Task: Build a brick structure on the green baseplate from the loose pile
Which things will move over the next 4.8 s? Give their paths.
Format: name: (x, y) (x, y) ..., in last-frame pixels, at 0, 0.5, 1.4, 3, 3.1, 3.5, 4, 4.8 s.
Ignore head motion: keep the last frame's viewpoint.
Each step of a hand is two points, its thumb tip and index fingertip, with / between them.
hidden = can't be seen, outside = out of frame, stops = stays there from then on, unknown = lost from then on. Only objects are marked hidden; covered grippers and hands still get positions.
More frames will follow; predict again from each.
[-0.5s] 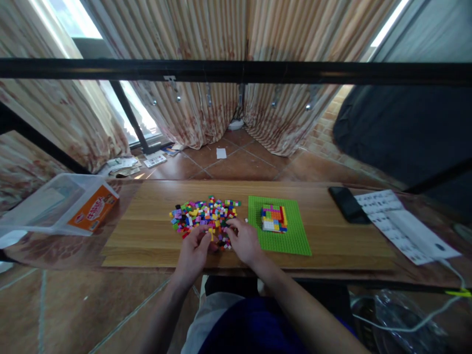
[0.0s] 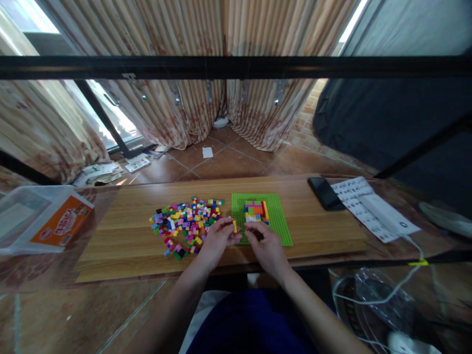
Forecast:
small yellow brick: hidden (260, 222) hidden hidden hidden (269, 224) (250, 222) hidden
left hand: (238, 225)/(235, 222) (245, 215)/(242, 215) (250, 208)/(247, 209) (162, 218)/(161, 220) unknown
right hand: (247, 233)/(242, 228) (264, 227)/(259, 223) (288, 227)/(282, 224) (266, 225)/(268, 218) (266, 228)/(267, 221) (272, 230)/(271, 223) (253, 232)/(249, 228) (210, 230)/(205, 228)

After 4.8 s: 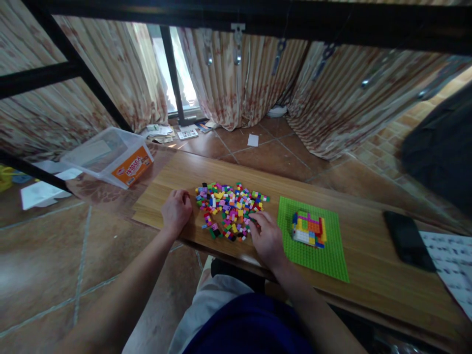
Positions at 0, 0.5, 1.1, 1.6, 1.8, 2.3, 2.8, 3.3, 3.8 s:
white brick: hidden hidden hidden hidden hidden (221, 202) (254, 232) (273, 256) (295, 268)
blue brick: hidden hidden hidden hidden hidden (217, 200) (250, 231) (268, 252) hidden
left hand: (187, 196)/(189, 195) (187, 196)/(189, 195) (187, 196)/(189, 195) (187, 197)/(189, 196) (187, 196)/(189, 196) (184, 194)/(186, 193) (250, 233)/(251, 227) (276, 260)/(274, 258) (285, 271)/(282, 270)
right hand: (251, 221)/(246, 217) (228, 208)/(224, 198) (225, 207)/(222, 202) (221, 206)/(216, 199) (214, 205)/(213, 200) (219, 208)/(219, 198) (252, 240)/(250, 225) (272, 263)/(268, 251) (295, 272)/(289, 262)

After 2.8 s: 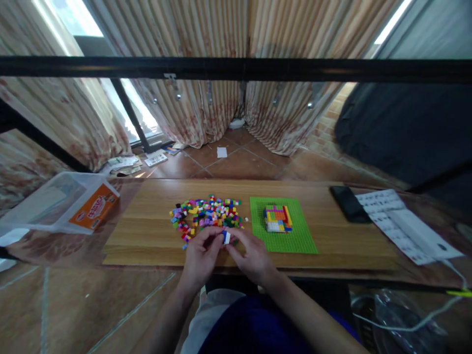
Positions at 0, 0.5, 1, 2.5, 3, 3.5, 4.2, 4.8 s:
white brick: (228, 237) (250, 254) (272, 258) (278, 226) (273, 220) stops
blue brick: (224, 237) (246, 251) hidden hidden hidden hidden hidden hidden
left hand: (224, 238)/(225, 233) (253, 256)/(252, 255) (262, 263)/(261, 263) (272, 227)/(268, 236) (268, 217)/(268, 220) stops
right hand: (229, 245)/(223, 232) (251, 260)/(245, 250) (272, 261)/(267, 254) (283, 229)/(279, 227) (279, 219)/(274, 220) (279, 218)/(276, 219) (283, 216)/(279, 214) (281, 216)/(282, 207)

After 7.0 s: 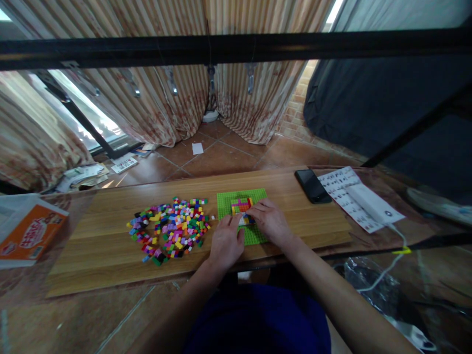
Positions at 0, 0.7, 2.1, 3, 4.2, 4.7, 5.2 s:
left hand: (241, 230)/(242, 215) (245, 230)/(248, 215) (204, 253)/(204, 238) (147, 256)/(136, 245) (175, 235)/(160, 224) (167, 238)/(161, 228) (182, 238)/(185, 237)
right hand: (250, 215)/(246, 217) (254, 209)/(255, 206) (267, 229)/(262, 225) (244, 245)/(238, 243) (199, 224)/(198, 223) (190, 225)/(190, 226) (186, 235)/(185, 232)

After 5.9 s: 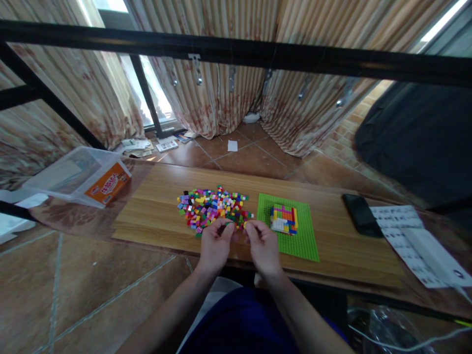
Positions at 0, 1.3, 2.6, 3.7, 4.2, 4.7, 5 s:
left hand: (236, 225)/(235, 227) (231, 221)/(231, 221) (207, 214)/(210, 212) (220, 216)/(220, 214) (225, 218)/(224, 220) (209, 219)/(208, 220) (212, 219)/(211, 220)
right hand: (247, 223)/(244, 230) (229, 220)/(228, 218) (234, 214)/(231, 212) (221, 217)/(221, 213) (224, 218)/(222, 221) (234, 210)/(233, 212) (236, 212)/(232, 209)

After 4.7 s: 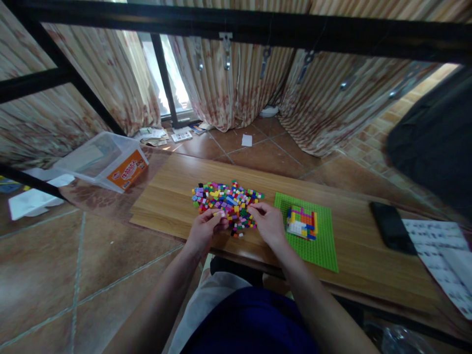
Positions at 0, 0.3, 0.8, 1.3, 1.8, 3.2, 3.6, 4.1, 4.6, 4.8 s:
light pink brick: (223, 213) (224, 215) (242, 224) (244, 224) (239, 223) (231, 216) (238, 219) (240, 224) hidden hidden
left hand: (226, 214)/(223, 214) (227, 215)/(226, 215) (244, 225)/(248, 223) (242, 224)/(248, 223) (237, 221)/(242, 223) (233, 214)/(234, 217) (238, 219)/(243, 220) (240, 223)/(246, 225) (224, 212)/(227, 215) (222, 209)/(224, 208)
right hand: (250, 208)/(248, 209) (251, 209)/(247, 206) (242, 225)/(239, 224) (244, 224)/(243, 221) (243, 224)/(243, 221) (243, 215)/(239, 209) (239, 222)/(235, 218) (242, 223)/(239, 221) (251, 214)/(249, 212) (246, 211)/(243, 210)

